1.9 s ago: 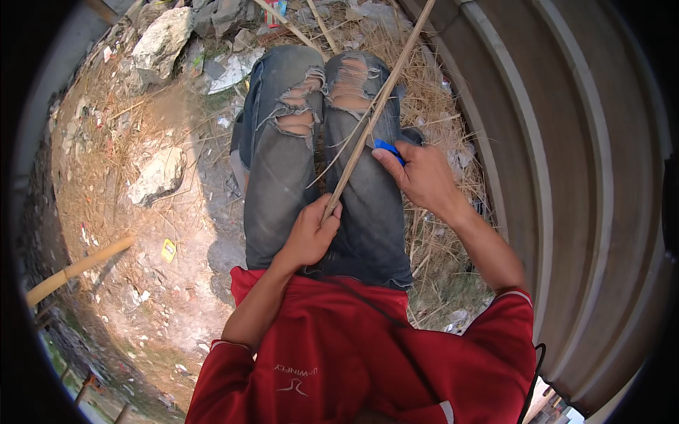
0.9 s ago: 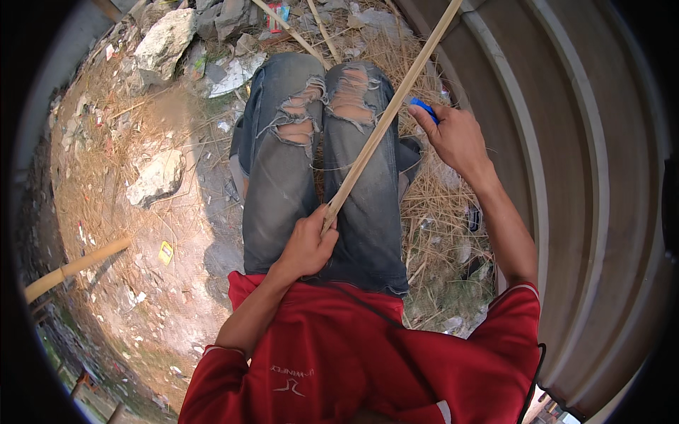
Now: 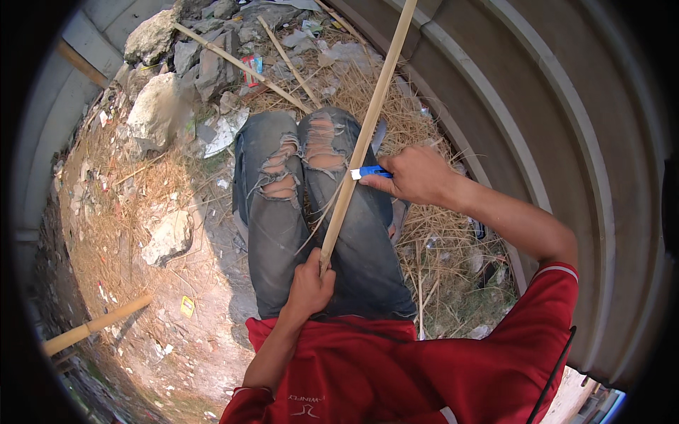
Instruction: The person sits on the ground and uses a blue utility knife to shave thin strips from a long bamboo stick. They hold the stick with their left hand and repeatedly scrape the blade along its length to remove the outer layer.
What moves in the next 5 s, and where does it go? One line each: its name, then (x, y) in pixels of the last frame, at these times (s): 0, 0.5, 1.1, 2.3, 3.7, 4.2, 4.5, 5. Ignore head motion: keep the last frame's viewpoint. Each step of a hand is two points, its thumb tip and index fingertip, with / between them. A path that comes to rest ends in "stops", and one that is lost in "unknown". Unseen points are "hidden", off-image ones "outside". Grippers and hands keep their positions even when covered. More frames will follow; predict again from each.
long flat bamboo stick: (368, 127) (380, 111) (374, 120) (364, 137) (355, 133) (379, 131) (360, 130) (369, 133)
blue utility knife: (375, 172) (436, 36) (411, 91) (549, 226) (362, 194) (442, 58) (413, 93) (359, 234)
left hand: (329, 268)/(325, 262) (325, 270)/(319, 262) (331, 263)/(327, 262) (341, 256)/(334, 251) (338, 255)/(330, 246) (329, 292)/(325, 284) (340, 273)/(330, 275) (343, 253)/(338, 259)
right hand: (365, 184)/(394, 176) (423, 32)/(438, 54) (395, 88)/(413, 109) (608, 277)/(543, 255) (354, 204)/(381, 200) (435, 52)/(446, 76) (407, 95)/(423, 118) (349, 244)/(374, 234)

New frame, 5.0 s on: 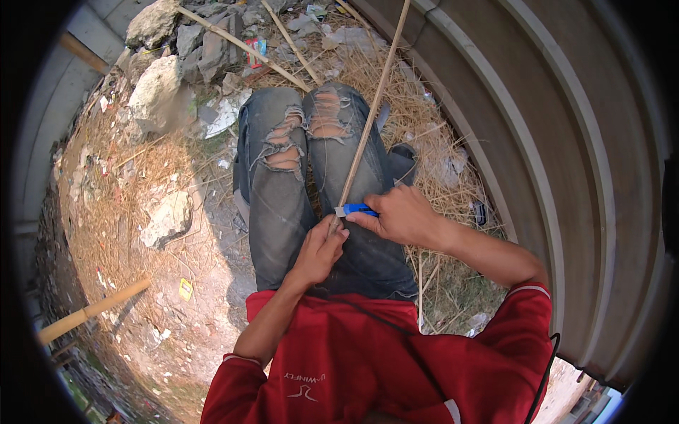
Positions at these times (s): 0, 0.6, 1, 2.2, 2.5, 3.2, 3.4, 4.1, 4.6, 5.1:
long flat bamboo stick: (373, 110) (376, 115) (387, 113) (378, 126) (384, 126) (388, 117) (389, 129) (379, 112) stops
blue utility knife: (362, 210) (359, 223) (410, 120) (388, 151) (369, 203) (447, 35) (471, 31) (412, 123) (387, 152) (386, 159)
left hand: (346, 229)/(340, 236) (345, 236)/(338, 240) (339, 255)/(329, 255) (337, 251)/(326, 250) (336, 254)/(326, 253) (324, 269)/(316, 264) (313, 283)/(306, 278) (346, 249)/(336, 244) (348, 232)/(336, 227) (345, 231)/(334, 224)
right hand: (353, 219)/(377, 211) (354, 223)/(382, 210) (404, 119)/(422, 129) (378, 159)/(401, 159) (365, 199)/(391, 192) (436, 27)/(448, 48) (465, 21)/(472, 41) (402, 129)/(419, 140) (377, 162)/(400, 166) (375, 169)/(400, 173)

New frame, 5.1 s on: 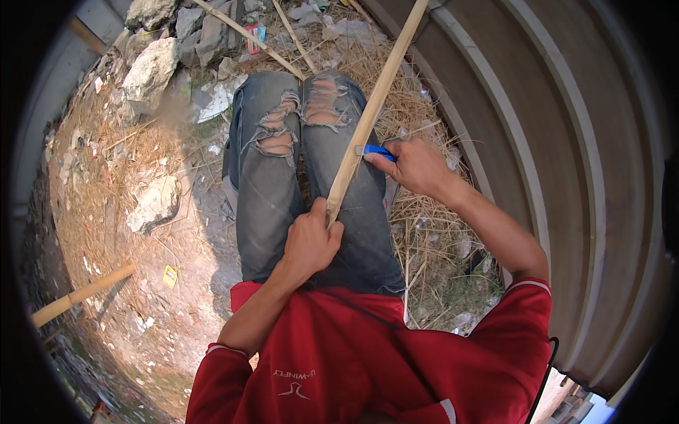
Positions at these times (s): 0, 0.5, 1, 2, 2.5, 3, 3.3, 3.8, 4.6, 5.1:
long flat bamboo stick: (375, 104) (386, 108) (373, 122) (358, 108) (361, 113) (369, 114) stops
blue utility knife: (380, 153) (445, 78) (369, 181) (359, 194) (433, 71) (378, 179) (374, 164) (359, 195) (428, 100) (370, 171)
left hand: (334, 224)/(323, 216) (324, 253)/(317, 245) (322, 243)/(315, 232) (335, 217)/(319, 211) (329, 237)/(315, 232) (336, 227)/(326, 225) (340, 228)/(327, 227) (335, 235)/(318, 237) (326, 235)/(312, 234) (322, 242)/(309, 237)
right hand: (369, 162)/(393, 168) (440, 79)/(450, 102) (359, 191)/(387, 189) (350, 203)/(378, 205) (420, 69)/(437, 95) (365, 189)/(392, 193) (362, 177)/(388, 183) (352, 205)/(383, 200) (412, 108)/(431, 129) (364, 171)/(391, 170)

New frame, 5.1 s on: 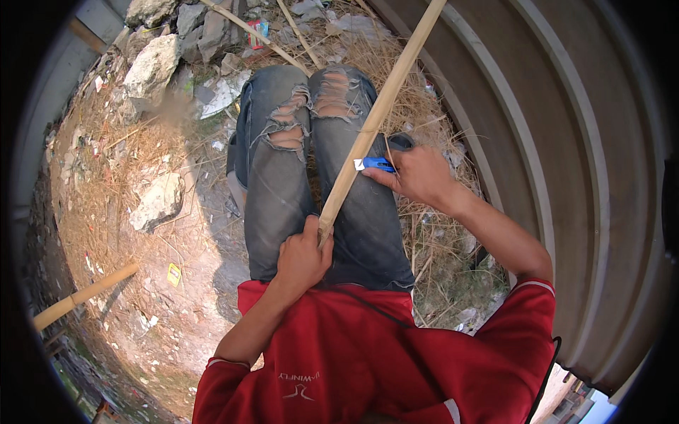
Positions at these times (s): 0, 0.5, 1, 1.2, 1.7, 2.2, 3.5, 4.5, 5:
long flat bamboo stick: (379, 112) (376, 114) (383, 110) (370, 111) (385, 126) (393, 128) (396, 116) (388, 125) (390, 122)
blue utility knife: (379, 164) (390, 139) (447, 52) (436, 40) (465, 47) (408, 147) (359, 220) (387, 189) (365, 204)
left hand: (331, 237)/(317, 231) (325, 240)/(311, 237) (321, 247)/(307, 245) (312, 258)/(300, 257) (294, 268)/(285, 263) (315, 245)/(309, 253) (333, 228)/(327, 233) (315, 246)/(311, 254) (314, 239)/(307, 248)
right hand: (374, 164)/(399, 164) (377, 148)/(407, 156) (433, 47)/(449, 75) (425, 34)/(445, 59) (455, 38)/(462, 63) (399, 152)/(414, 164) (350, 226)/(377, 220) (377, 197)/(399, 196) (357, 215)/(382, 207)

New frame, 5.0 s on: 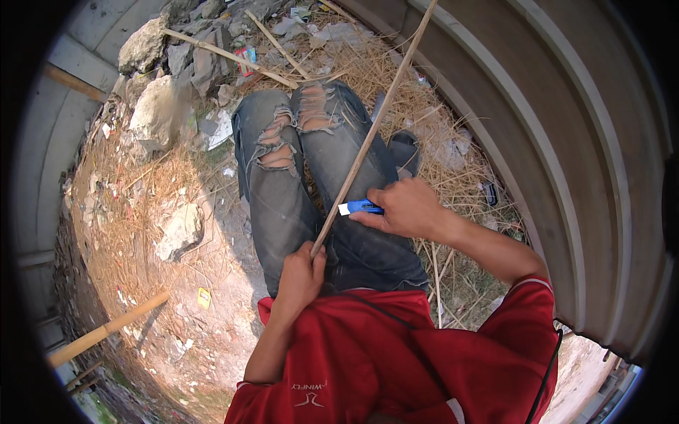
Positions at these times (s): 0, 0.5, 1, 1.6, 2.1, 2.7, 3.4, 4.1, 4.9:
long flat bamboo stick: (378, 122) (377, 123) (379, 118) (388, 115) (374, 125) (378, 91) (381, 87) (377, 96) (393, 107)
blue utility knife: (365, 207) (384, 144) (364, 183) (424, 76) (408, 86) (462, 91) (426, 83) (424, 56) (432, 72)
left hand: (321, 248)/(318, 257) (321, 250)/(318, 257) (321, 248)/(318, 250) (322, 256)/(315, 257) (339, 227)/(331, 200) (336, 212)/(326, 186) (324, 218)/(319, 195) (318, 226)/(315, 194) (333, 216)/(333, 207)
right hand: (357, 219)/(383, 207) (371, 160)/(397, 161) (364, 173)/(394, 169) (408, 74)/(418, 89) (391, 92)/(396, 103) (456, 71)/(447, 79) (424, 91)/(428, 104) (416, 60)/(434, 73) (422, 76)/(436, 80)

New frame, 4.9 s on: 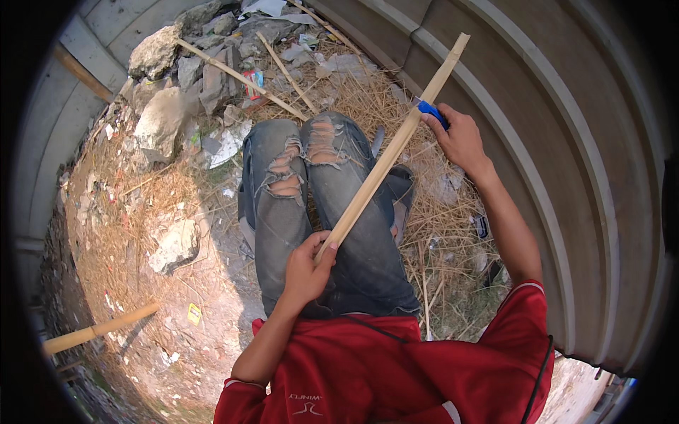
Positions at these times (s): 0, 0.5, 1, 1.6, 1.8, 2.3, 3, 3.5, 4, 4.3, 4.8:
long flat bamboo stick: (396, 145) (398, 140) (393, 141) (378, 113) (384, 100) (382, 121) (389, 132) (384, 142) (382, 143) (381, 146) (377, 149)
blue utility knife: (434, 113) (447, 169) (487, 321) (466, 282) (388, 178) (394, 147) (373, 235) (396, 197) (365, 232) (373, 201) (390, 172)
left hand: (334, 244)/(333, 236) (337, 236)/(340, 232) (336, 241)/(339, 230) (342, 217)/(340, 191) (343, 216)/(341, 189) (343, 230)/(331, 204) (352, 240)/(347, 233) (342, 261)/(348, 262) (330, 251)/(337, 263) stops
right hand: (425, 116)/(436, 120) (446, 172)/(456, 170) (504, 379)/(499, 340) (431, 294)/(443, 270) (362, 176)/(378, 154) (365, 152)/(368, 155) (368, 238)/(385, 234) (385, 203)/(403, 211) (353, 243)/(380, 240) (356, 215)/(381, 219) (373, 193)/(396, 199)

